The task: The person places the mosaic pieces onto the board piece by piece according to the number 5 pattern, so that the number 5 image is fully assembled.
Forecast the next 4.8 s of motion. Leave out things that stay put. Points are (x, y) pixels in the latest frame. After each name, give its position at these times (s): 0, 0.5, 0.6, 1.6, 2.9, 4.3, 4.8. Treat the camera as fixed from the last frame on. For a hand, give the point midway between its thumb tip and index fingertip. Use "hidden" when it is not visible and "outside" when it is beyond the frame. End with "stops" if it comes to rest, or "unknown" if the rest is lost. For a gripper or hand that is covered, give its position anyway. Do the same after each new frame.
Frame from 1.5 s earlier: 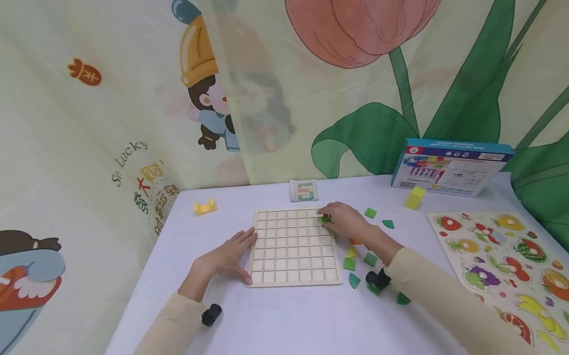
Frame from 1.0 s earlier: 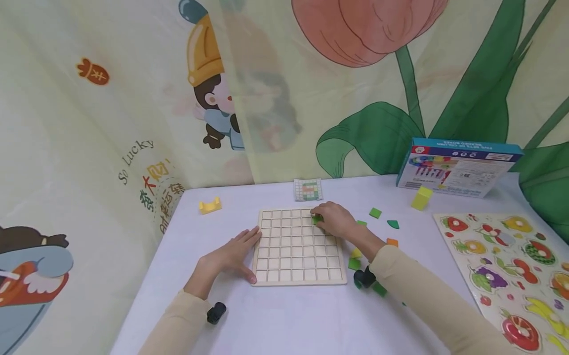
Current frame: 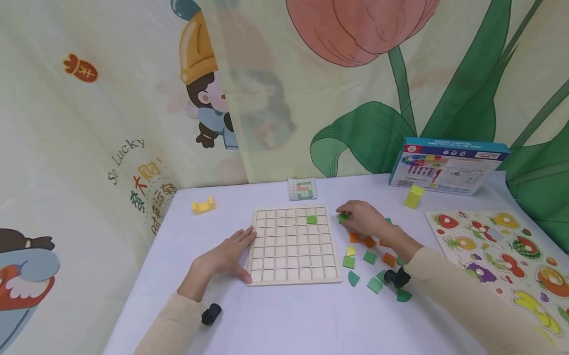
light green square tile: (343, 217) (303, 217) stops
light green square tile: (369, 211) (369, 211) (369, 211) hidden (311, 214) (291, 221) (291, 221)
right hand: (338, 219) (298, 219) (297, 219) (355, 206) (306, 215) (332, 214) (387, 219)

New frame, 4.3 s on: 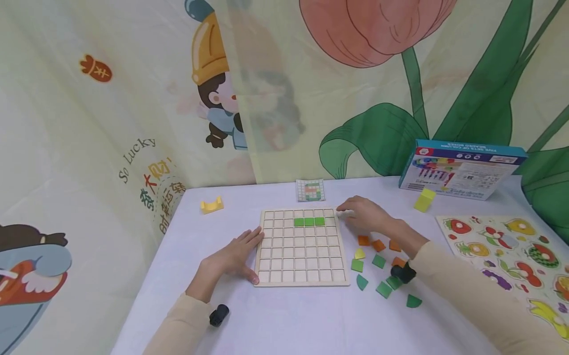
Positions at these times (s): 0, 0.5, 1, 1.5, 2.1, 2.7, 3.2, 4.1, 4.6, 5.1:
dark green quarter-circle tile: (396, 225) (396, 225) (393, 222) (394, 224) (339, 218) (288, 222) stops
right hand: (341, 216) (397, 222) (379, 225) (389, 225) (336, 217) (283, 223) (284, 222) (352, 227) (359, 238) (354, 232)

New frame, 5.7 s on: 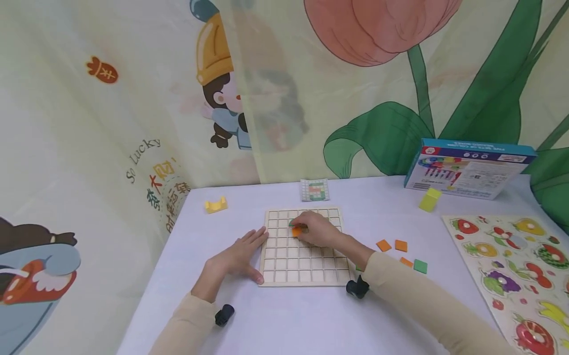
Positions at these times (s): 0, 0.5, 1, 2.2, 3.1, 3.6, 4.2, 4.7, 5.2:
orange square tile: (383, 246) (383, 246) hidden (374, 239) (294, 240) stops
orange square tile: (401, 246) (401, 246) (401, 246) (401, 246) (401, 246) (401, 246) (401, 246) (401, 244) (393, 236)
right hand: (293, 232) (288, 232) (325, 230) (368, 239) (287, 241) (291, 238) (379, 233) (394, 241) (385, 235)

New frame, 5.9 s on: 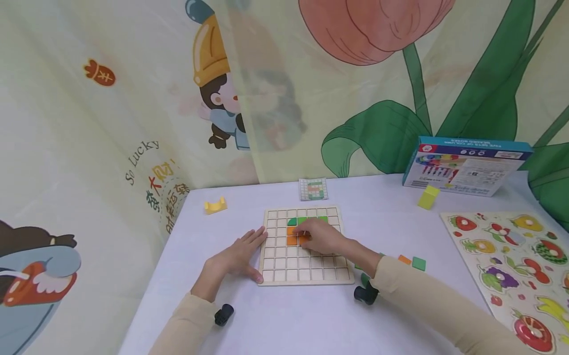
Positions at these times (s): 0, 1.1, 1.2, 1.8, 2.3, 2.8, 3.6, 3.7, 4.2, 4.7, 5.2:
orange square tile: (405, 259) (405, 259) (405, 259) (403, 259) (391, 248) (326, 241) (314, 239) stops
yellow quarter-circle tile: (363, 252) (363, 252) (363, 252) (363, 252) (363, 252) (363, 252) (363, 252) (363, 252) (363, 252) (366, 255) (345, 241)
right hand: (296, 241) (347, 236) (360, 240) (396, 259) (383, 249) (319, 241) (314, 234) (322, 231) (358, 255) (361, 257) (340, 242)

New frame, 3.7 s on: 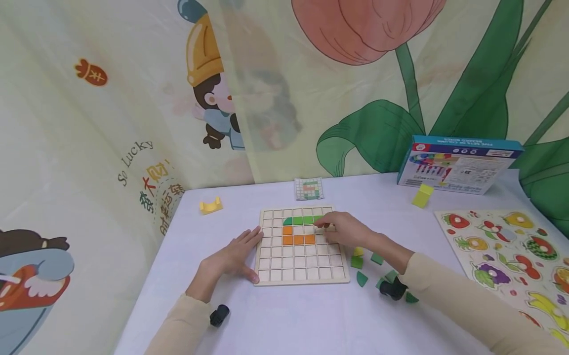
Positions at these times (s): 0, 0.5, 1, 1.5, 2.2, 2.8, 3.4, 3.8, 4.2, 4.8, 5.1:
yellow quarter-circle tile: (359, 251) (359, 251) (361, 253) (340, 240) (318, 236) stops
green square tile: (377, 258) (377, 258) (377, 258) (377, 258) (377, 258) (377, 258) (377, 258) (378, 256) (377, 254) (346, 247) (325, 247)
right hand: (318, 231) (353, 254) (356, 256) (335, 241) (312, 238) (317, 238) (353, 232) (370, 256) (372, 256) (342, 248) (319, 248)

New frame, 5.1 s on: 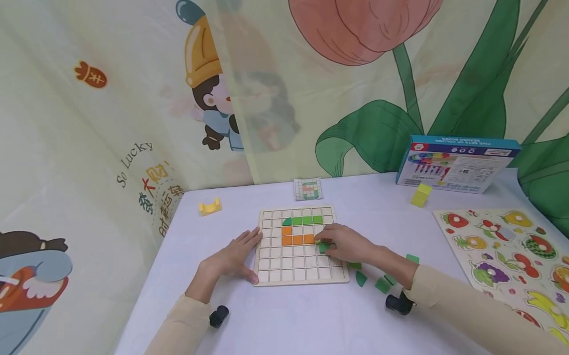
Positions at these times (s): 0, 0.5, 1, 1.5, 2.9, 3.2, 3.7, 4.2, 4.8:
green square tile: (413, 259) (413, 259) (413, 259) (413, 259) (351, 253) (324, 259) stops
right hand: (318, 248) (316, 250) (328, 242) (379, 245) (344, 256) (317, 263) (315, 264) (332, 253) (352, 284)

